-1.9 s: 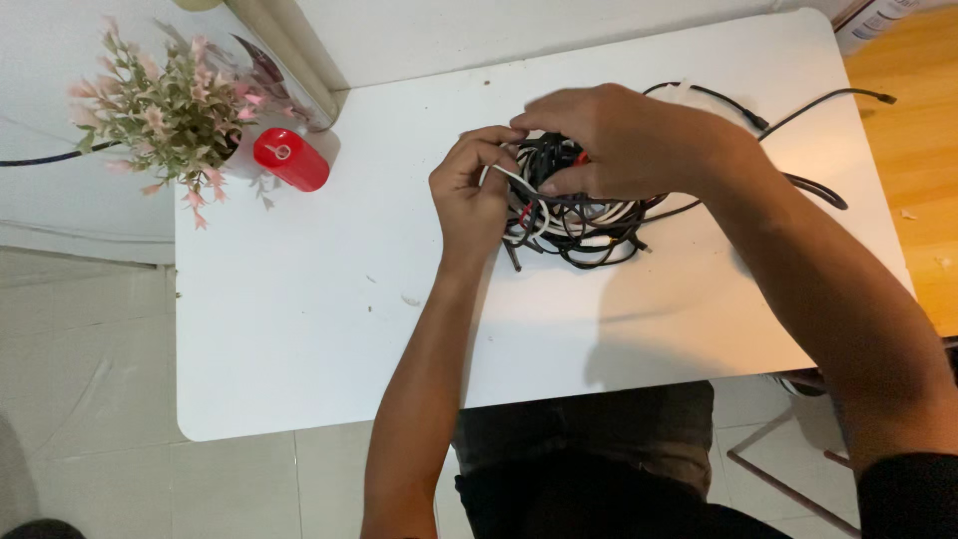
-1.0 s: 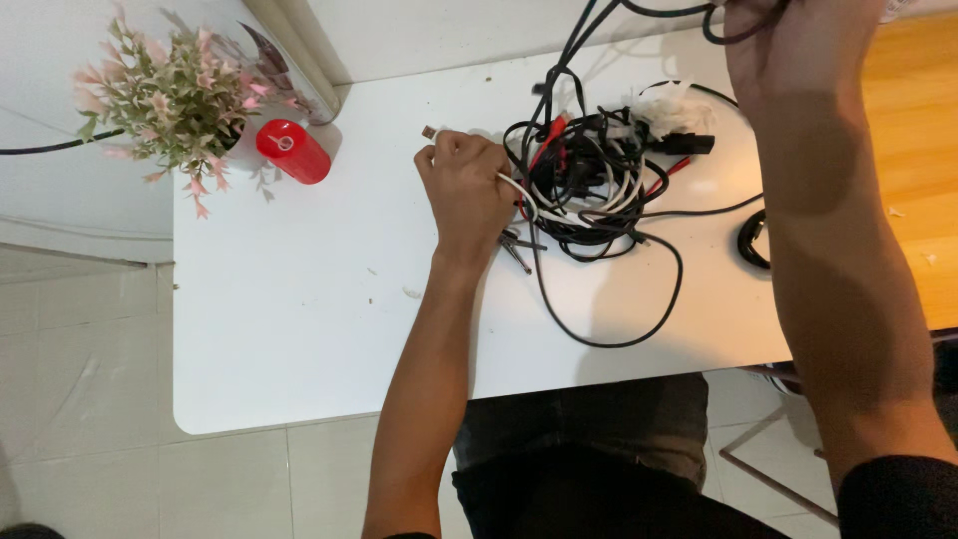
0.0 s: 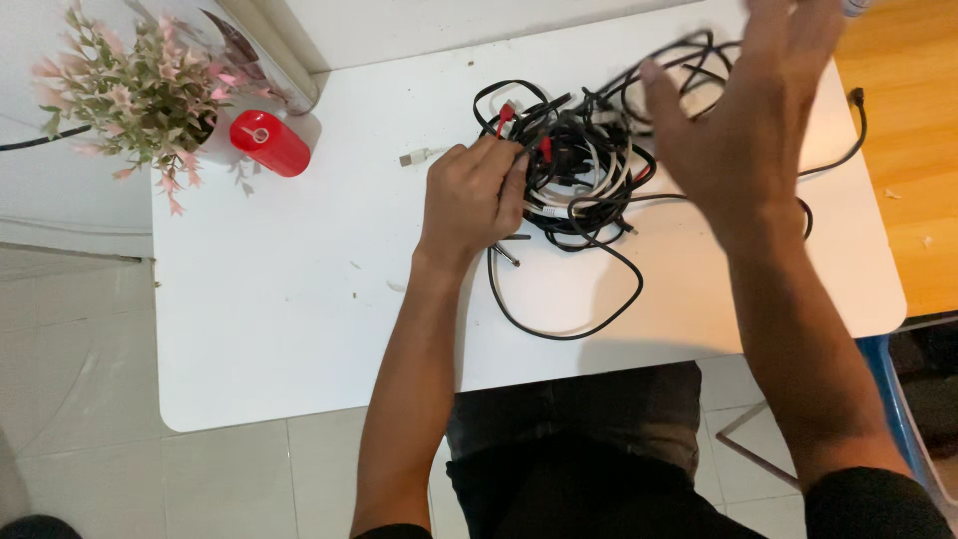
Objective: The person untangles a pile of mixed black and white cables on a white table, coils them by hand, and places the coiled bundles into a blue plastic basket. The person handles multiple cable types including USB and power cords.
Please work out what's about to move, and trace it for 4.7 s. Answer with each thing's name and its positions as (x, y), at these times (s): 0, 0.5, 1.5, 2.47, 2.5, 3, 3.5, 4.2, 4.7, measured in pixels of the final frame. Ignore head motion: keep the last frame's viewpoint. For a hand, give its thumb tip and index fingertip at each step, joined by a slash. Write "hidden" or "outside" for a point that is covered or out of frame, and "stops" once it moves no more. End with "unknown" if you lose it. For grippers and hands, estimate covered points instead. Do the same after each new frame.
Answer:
long dark gray USB cable: (621, 112) (562, 143) (670, 75) (604, 169) (611, 165) (761, 149) (799, 148) (819, 131) (806, 96)
left hand: (518, 158)/(515, 160) (534, 171)/(527, 136) (525, 163)/(527, 155) (503, 181)/(525, 155) (500, 181)/(524, 155) (495, 181)/(513, 151) (490, 193)/(511, 158) (515, 196)/(530, 165) (487, 158)/(500, 141)
right hand: (672, 71)/(687, 88) (546, 138)/(535, 149) (707, 58)/(679, 75) (601, 160)/(602, 161) (614, 151)/(615, 154) (604, 157)/(623, 90) (599, 193)/(613, 202) (541, 194)/(551, 172) (699, 89)/(706, 97)

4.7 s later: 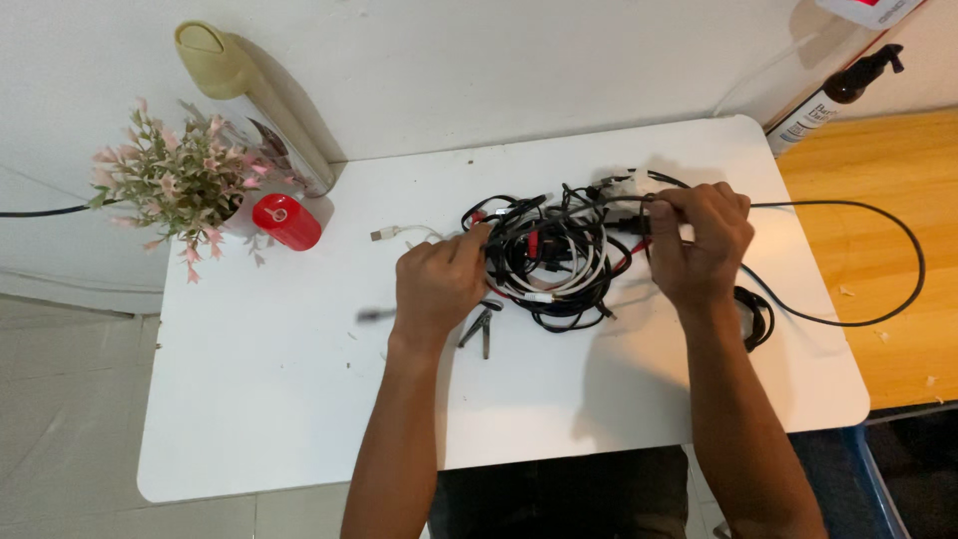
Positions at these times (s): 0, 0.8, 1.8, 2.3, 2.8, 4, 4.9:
long dark gray USB cable: (733, 207) (704, 207) (674, 251) (714, 240) (690, 256) (694, 240) (635, 249)
left hand: (471, 244)/(482, 230) (489, 253)/(472, 229) (387, 215)/(423, 226) (502, 237)/(507, 269) (520, 244)/(538, 264) (532, 267)/(531, 269) (465, 223)/(463, 265)
right hand: (649, 195)/(655, 202) (651, 192)/(656, 203) (539, 303)/(546, 307) (595, 209)/(622, 221) (530, 282)/(524, 259) (587, 254)/(621, 249) (623, 246)/(648, 216)

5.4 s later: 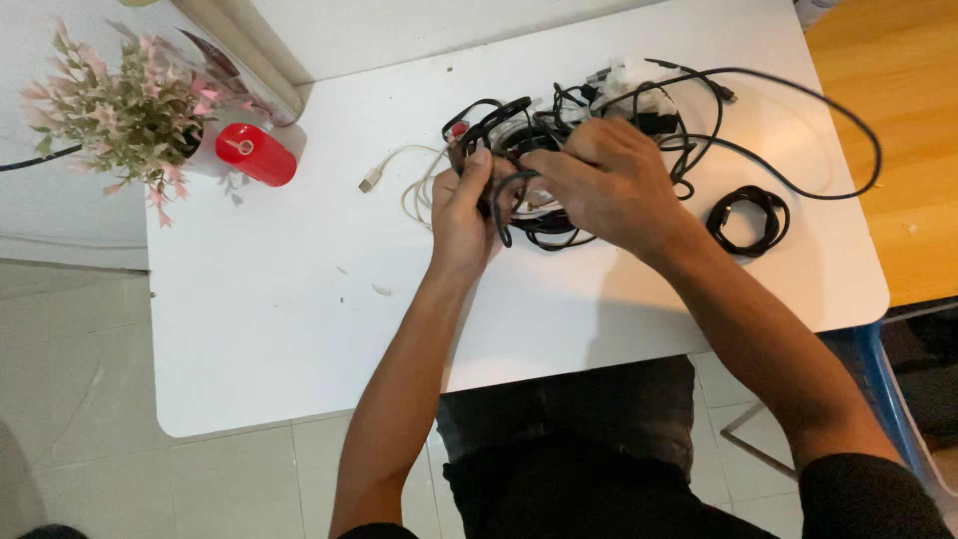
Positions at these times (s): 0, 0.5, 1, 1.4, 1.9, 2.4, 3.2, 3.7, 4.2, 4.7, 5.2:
long dark gray USB cable: (651, 135) (681, 131) (699, 139) (604, 184) (546, 186) (562, 215) (645, 144) (617, 178) (622, 165) (618, 161) (627, 160)
left hand: (477, 149)/(509, 175) (515, 167)/(523, 208) (540, 172)/(576, 183) (442, 147)/(496, 137) (405, 153)/(416, 205) (513, 212)/(481, 232) (591, 113)/(572, 163) (538, 100)/(546, 155) (544, 110)/(549, 165) (519, 109)/(540, 163) (595, 140)/(572, 173)
right hand: (527, 182)/(531, 161) (606, 116)/(625, 129) (570, 156)/(592, 159) (544, 216)/(515, 203) (570, 174)/(604, 174) (529, 245)/(533, 189) (633, 152)/(645, 148) (609, 217)/(652, 186) (630, 183)/(650, 185) (644, 169)/(691, 174) (663, 143)/(685, 159)

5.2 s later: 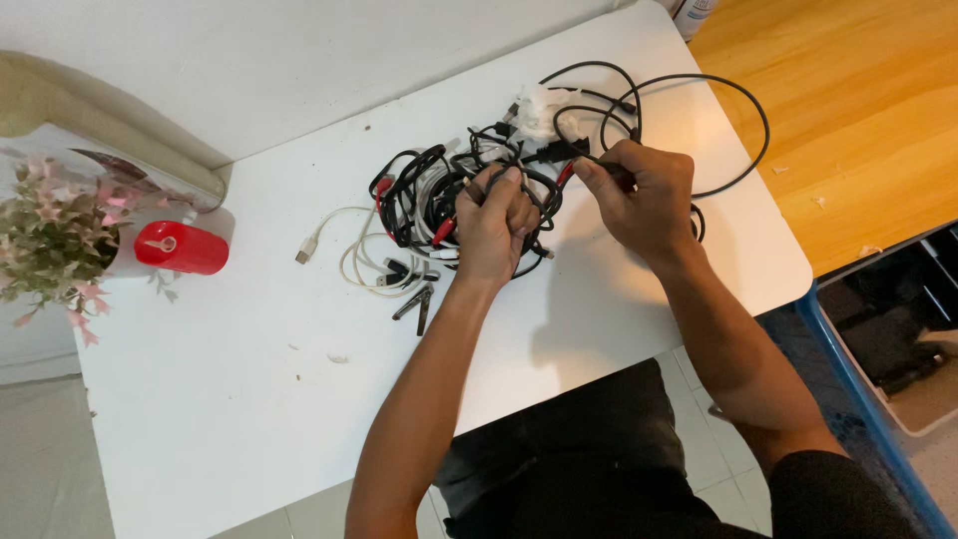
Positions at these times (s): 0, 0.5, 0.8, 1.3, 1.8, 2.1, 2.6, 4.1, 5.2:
long dark gray USB cable: (546, 183) (561, 191) (551, 182) (520, 178) (507, 185) (508, 192) (511, 175) (481, 168) (542, 213)
left hand: (512, 169)/(497, 205) (556, 183)/(552, 218) (537, 186)/(559, 181) (455, 157)/(485, 167) (495, 164)/(501, 190) (469, 159)/(462, 206) (473, 159)/(481, 200) (436, 154)/(455, 172) (559, 213)/(552, 228)
right hand: (577, 160)/(601, 172) (574, 169)/(602, 136) (540, 224)/(549, 184) (540, 185)/(557, 156) (524, 194)/(535, 182) (527, 230)/(557, 198) (589, 125)/(639, 122) (648, 94)/(665, 111) (554, 150)/(577, 130)

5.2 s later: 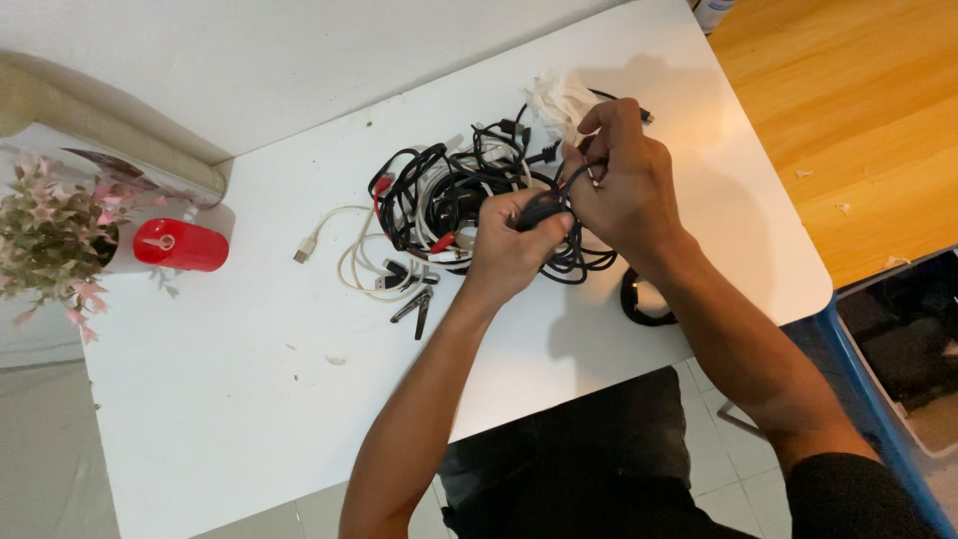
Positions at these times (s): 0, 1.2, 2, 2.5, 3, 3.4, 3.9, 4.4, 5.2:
long dark gray USB cable: (551, 213) (524, 187) (511, 193) (472, 184) (417, 182) (421, 182) (562, 191) (539, 176) (504, 175)
left hand: (568, 213)/(561, 228) (532, 177)/(534, 191) (484, 168)/(476, 216) (428, 160)/(426, 202) (348, 161)/(361, 212) (381, 152)/(378, 202) (578, 228)/(560, 198) (547, 205)/(552, 210) (492, 179)/(509, 197)
right hand: (566, 147)/(590, 127) (547, 178)/(556, 169) (519, 199)/(531, 188) (576, 200)/(579, 193) (626, 144)/(656, 148) (652, 108)/(678, 138) (683, 78)/(656, 107) (659, 77)/(643, 106) outside/(948, 71)

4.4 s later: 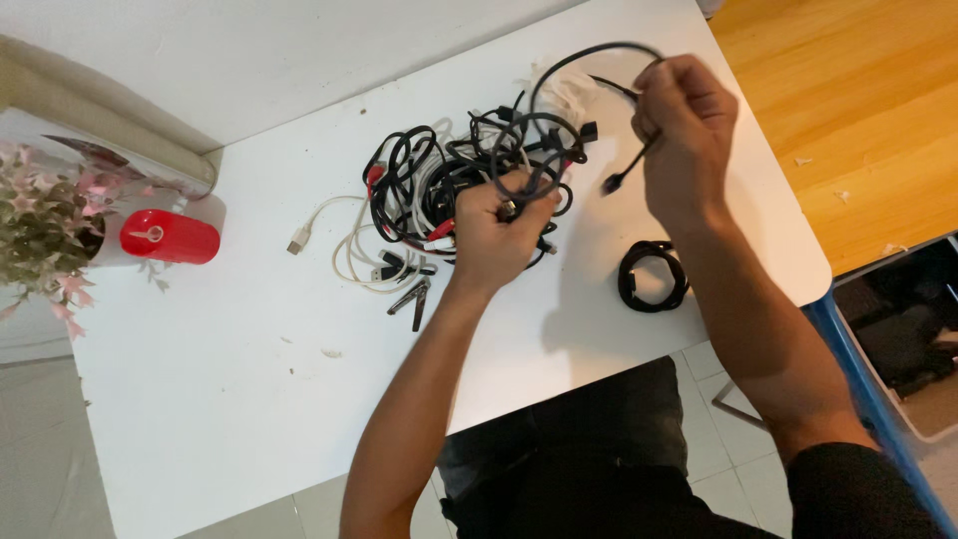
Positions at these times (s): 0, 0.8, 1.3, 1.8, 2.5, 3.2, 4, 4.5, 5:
long dark gray USB cable: (539, 165) (503, 165) (536, 179) (544, 188) (537, 186) (565, 193) (513, 150) (460, 169) (469, 166)
left hand: (547, 194)/(552, 199) (492, 168)/(509, 187) (530, 183)/(543, 186) (540, 175)/(537, 200) (535, 196)/(542, 217) (577, 223)/(563, 233) (470, 148)/(482, 164) (413, 142)/(438, 167) (445, 147)/(463, 167)
right hand: (661, 61)/(645, 91) outside/(949, 57) (575, 130)/(557, 75) (577, 173)/(606, 182) (541, 181)/(562, 168) (586, 131)/(585, 138) (820, 75)/(733, 40) (662, 88)/(675, 88) (577, 152)/(590, 151)

